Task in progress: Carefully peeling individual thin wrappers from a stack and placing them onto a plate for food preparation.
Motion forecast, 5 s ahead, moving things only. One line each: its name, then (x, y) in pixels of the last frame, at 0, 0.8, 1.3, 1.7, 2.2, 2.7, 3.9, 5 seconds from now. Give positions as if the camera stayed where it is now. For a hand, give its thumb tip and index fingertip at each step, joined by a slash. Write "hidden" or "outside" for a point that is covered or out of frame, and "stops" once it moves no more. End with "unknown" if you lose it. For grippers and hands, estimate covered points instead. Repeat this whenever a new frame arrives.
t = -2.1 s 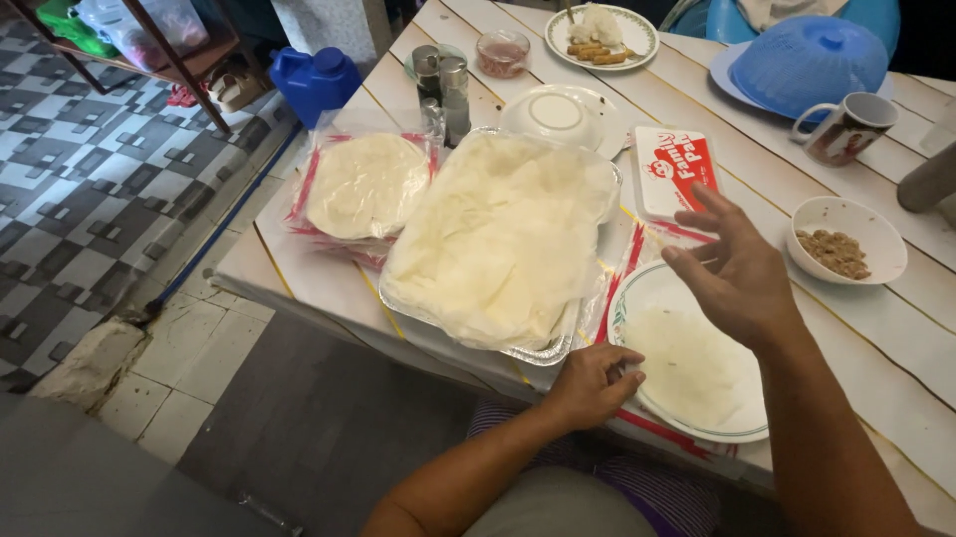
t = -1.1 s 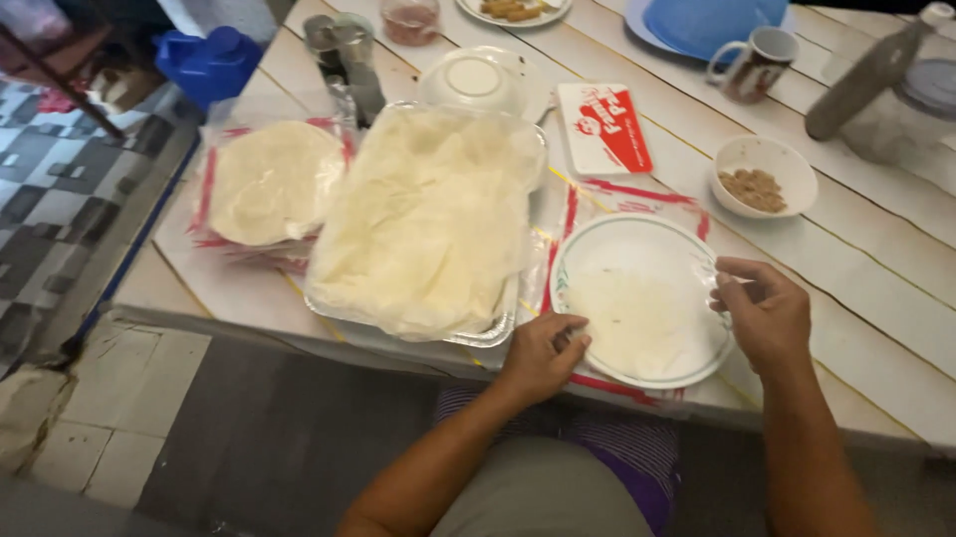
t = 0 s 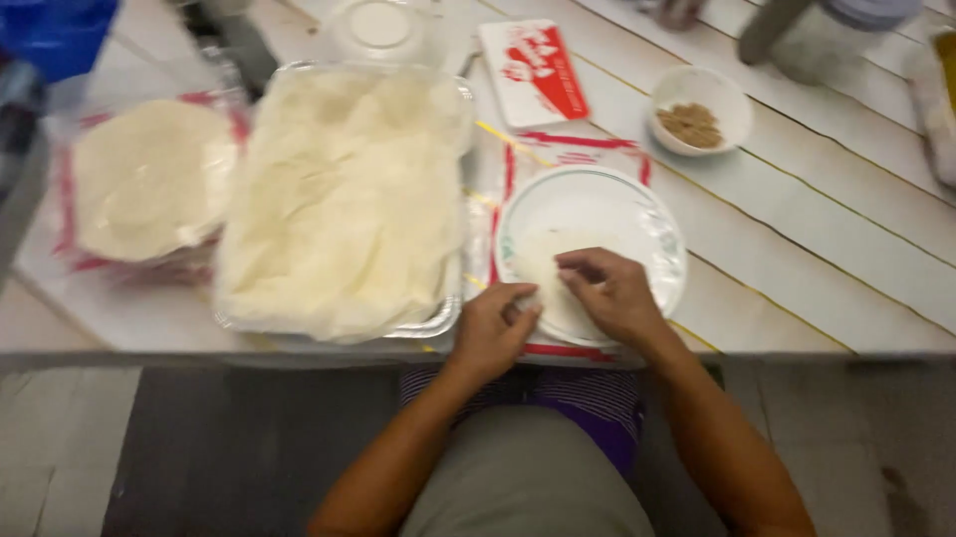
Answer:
white plate with green leaf rim: (590, 254) (590, 254) (590, 254) (593, 254) (621, 193) (609, 210) (591, 251) (583, 248)
thin translucent wrapper: (559, 279) (613, 261) (601, 279) (573, 265) (581, 191) (578, 196) (552, 255) (547, 254)
left hand: (536, 309)/(535, 287) (646, 314)/(645, 281) (592, 296)/(585, 264) (549, 276)/(541, 255) (571, 199)/(554, 172) (582, 210)/(561, 168) (530, 285)/(525, 263) (528, 286)/(519, 261)
right hand: (566, 273)/(556, 261) (735, 254)/(733, 242) (692, 267)/(696, 249) (673, 255)/(679, 249) (715, 190)/(715, 186) (700, 214)/(702, 210) (664, 252)/(676, 243) (624, 249)/(632, 225)

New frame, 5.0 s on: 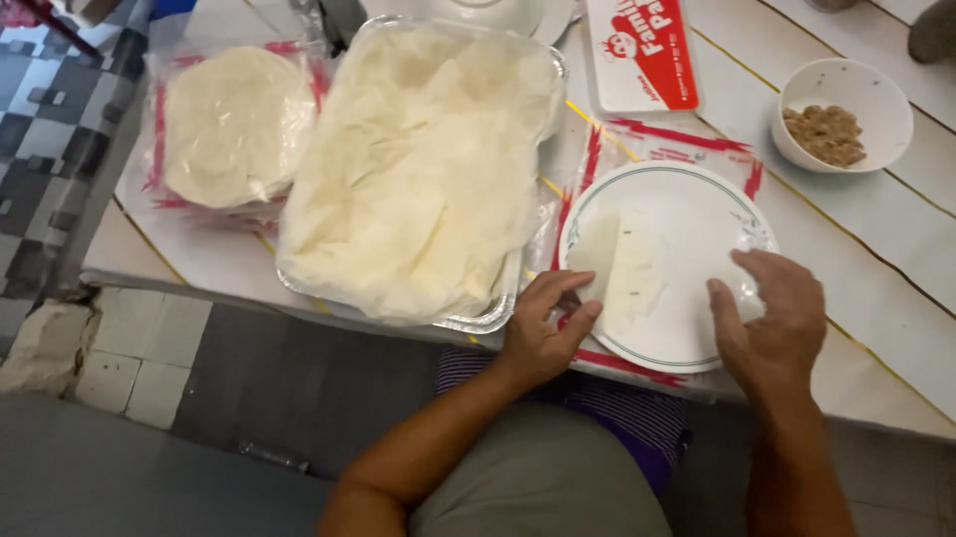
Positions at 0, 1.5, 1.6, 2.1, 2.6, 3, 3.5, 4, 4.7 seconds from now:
thin translucent wrapper: (623, 272) (590, 290) (588, 291) (609, 274) (661, 236) (757, 123) (662, 280) stops
thin translucent wrapper: hidden (401, 144) (375, 159) (390, 207) hidden hidden hidden hidden hidden
left hand: (595, 305)/(590, 275) (585, 311)/(586, 279) (584, 308)/(583, 280) (587, 309)/(585, 271) (657, 212)/(648, 174) (747, 126)/(730, 80) (653, 320)/(629, 270) (640, 325)/(626, 282) (633, 377)/(644, 334)
right hand: (715, 280)/(731, 255) (416, 139)/(422, 134) (407, 157)/(402, 141) (531, 212)/(513, 160) (837, 229)/(814, 218) (790, 296)/(800, 272) (758, 321)/(782, 288) (777, 296)/(790, 275) (763, 293)/(774, 274)

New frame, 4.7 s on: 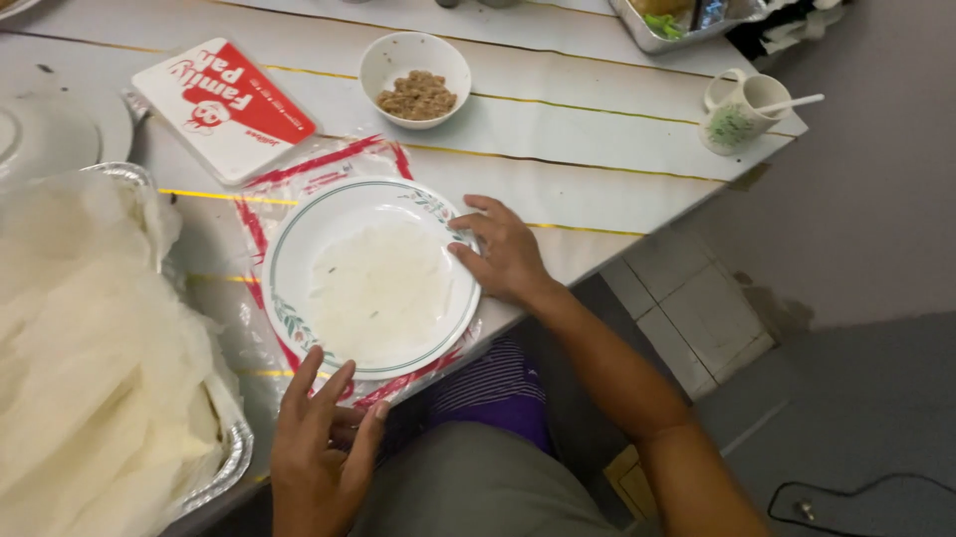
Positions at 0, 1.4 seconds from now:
left hand: (378, 409)/(352, 372) outside
right hand: (453, 247)/(452, 226) (173, 441)/(136, 426)

